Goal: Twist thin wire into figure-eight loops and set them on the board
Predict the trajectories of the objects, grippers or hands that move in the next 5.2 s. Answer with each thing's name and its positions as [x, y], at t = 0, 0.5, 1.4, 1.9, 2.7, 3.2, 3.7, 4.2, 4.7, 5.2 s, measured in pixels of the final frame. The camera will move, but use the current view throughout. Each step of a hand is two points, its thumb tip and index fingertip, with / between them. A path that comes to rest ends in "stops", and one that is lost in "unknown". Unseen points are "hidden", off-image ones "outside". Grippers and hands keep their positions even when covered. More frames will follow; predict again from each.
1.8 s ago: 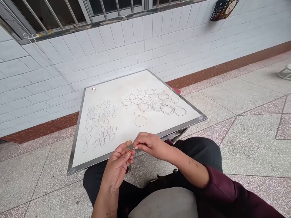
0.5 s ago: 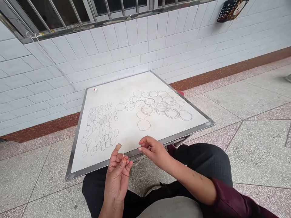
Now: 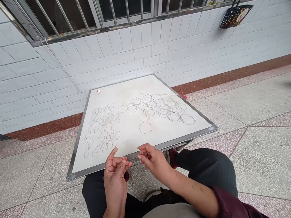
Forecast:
thin wire loop: [132, 157] [130, 160] [131, 165] [132, 166] [134, 164] [137, 167] [138, 167] [138, 165] [140, 166] [141, 166]
left hand: [124, 158]/[116, 148] [122, 160]/[113, 149] [130, 160]/[123, 149] [132, 162]/[125, 151] [131, 163]/[123, 150] [137, 168]/[122, 148] [139, 167]/[128, 149] [139, 165]/[130, 150] [142, 165]/[134, 153] [142, 165]/[132, 151]
right hand: [139, 157]/[138, 151] [138, 160]/[138, 158] [133, 166]/[130, 168] [133, 167]/[131, 168] [135, 171]/[127, 164] [136, 170]/[132, 164] [139, 169]/[136, 165] [139, 166]/[137, 165] [141, 164]/[139, 163] [141, 164]/[139, 162]

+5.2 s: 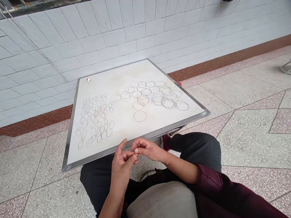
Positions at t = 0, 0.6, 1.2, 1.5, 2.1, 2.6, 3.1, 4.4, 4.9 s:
thin wire loop: [135, 153] [136, 152] [135, 149] [134, 148] [133, 148] [132, 149] [133, 148] [130, 148] [126, 131]
left hand: [136, 153]/[126, 140] [138, 154]/[133, 142] [136, 148]/[122, 136] [134, 149]/[120, 137] [133, 149]/[118, 138] [134, 151]/[120, 139] [131, 150]/[121, 140] [125, 148]/[121, 143] [116, 146]/[114, 142]
right hand: [135, 151]/[133, 149] [137, 151]/[136, 150] [135, 147]/[134, 147] [134, 145]/[134, 146] [133, 145]/[133, 145] [132, 148]/[133, 148] [133, 145]/[134, 145] [134, 139]/[134, 141] [123, 127]/[125, 128]

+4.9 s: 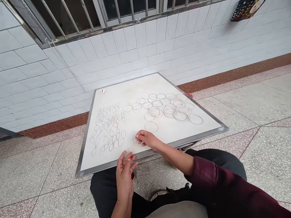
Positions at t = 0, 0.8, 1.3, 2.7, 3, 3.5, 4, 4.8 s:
thin wire loop: [138, 141] [132, 140] [131, 140] [132, 136] [132, 136] [132, 136] [132, 140] [131, 139]
left hand: [129, 156]/[126, 152] [132, 159]/[130, 154] [134, 162]/[135, 158] [137, 146]/[136, 138] [136, 146]/[135, 138] [134, 146]/[134, 137] [129, 148]/[129, 139] [112, 176]/[114, 168]
right hand: [135, 137]/[137, 138] [131, 132]/[131, 132] [143, 137]/[139, 137] [136, 137]/[130, 133] [136, 136]/[131, 134] [136, 136]/[131, 133] [135, 135]/[131, 133] [156, 137]/[153, 136]

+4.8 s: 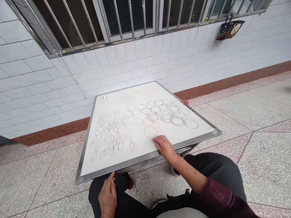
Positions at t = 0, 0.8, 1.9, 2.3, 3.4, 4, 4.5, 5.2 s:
thin wire loop: [151, 132] [151, 134] [146, 161] [148, 162] [151, 166] [154, 170] [154, 171] [153, 167]
left hand: [113, 181]/[114, 173] [122, 176]/[122, 171] [140, 166]/[139, 163] [142, 167]/[140, 164] [150, 169]/[140, 156] [153, 171]/[147, 158] [154, 171]/[145, 156] [152, 172]/[144, 158]
right hand: [155, 142]/[152, 140] [157, 139]/[155, 141] [157, 171]/[149, 172] [154, 171]/[149, 169] [152, 169]/[151, 168] [153, 170]/[154, 172] [154, 165]/[154, 168] [157, 162]/[151, 160]

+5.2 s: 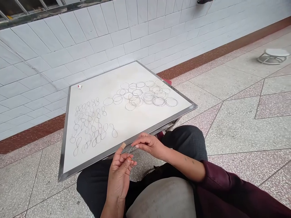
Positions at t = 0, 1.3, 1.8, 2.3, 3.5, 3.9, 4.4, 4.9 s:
thin wire loop: [132, 152] [125, 157] [127, 155] [129, 157] [132, 160] [132, 159] [130, 157] [129, 158]
left hand: [130, 157]/[124, 145] [117, 157]/[108, 149] [122, 156]/[113, 150] [127, 157]/[119, 149] [133, 157]/[126, 150] [133, 158]/[127, 150] [131, 157]/[126, 149] [130, 157]/[123, 148]
right hand: [135, 146]/[131, 146] [134, 155]/[131, 158] [132, 159]/[132, 157] [130, 158]/[131, 154] [133, 163]/[128, 159] [132, 162]/[129, 159] [131, 159]/[129, 158] [130, 161]/[127, 158]

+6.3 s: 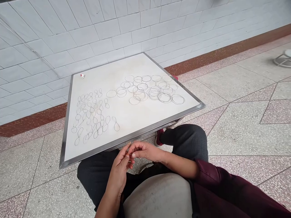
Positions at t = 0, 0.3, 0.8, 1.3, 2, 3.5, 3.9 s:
left hand: [130, 152]/[131, 144] [131, 152]/[131, 144] [132, 152]/[128, 142] [130, 151]/[126, 142] [130, 153]/[129, 143] [127, 153]/[122, 141] [130, 153]/[121, 143]
right hand: [133, 157]/[130, 155] [133, 157]/[129, 154] [132, 156]/[131, 153] [132, 155]/[131, 153] [130, 156]/[130, 155] [128, 146]/[130, 146] [129, 146]/[130, 146]

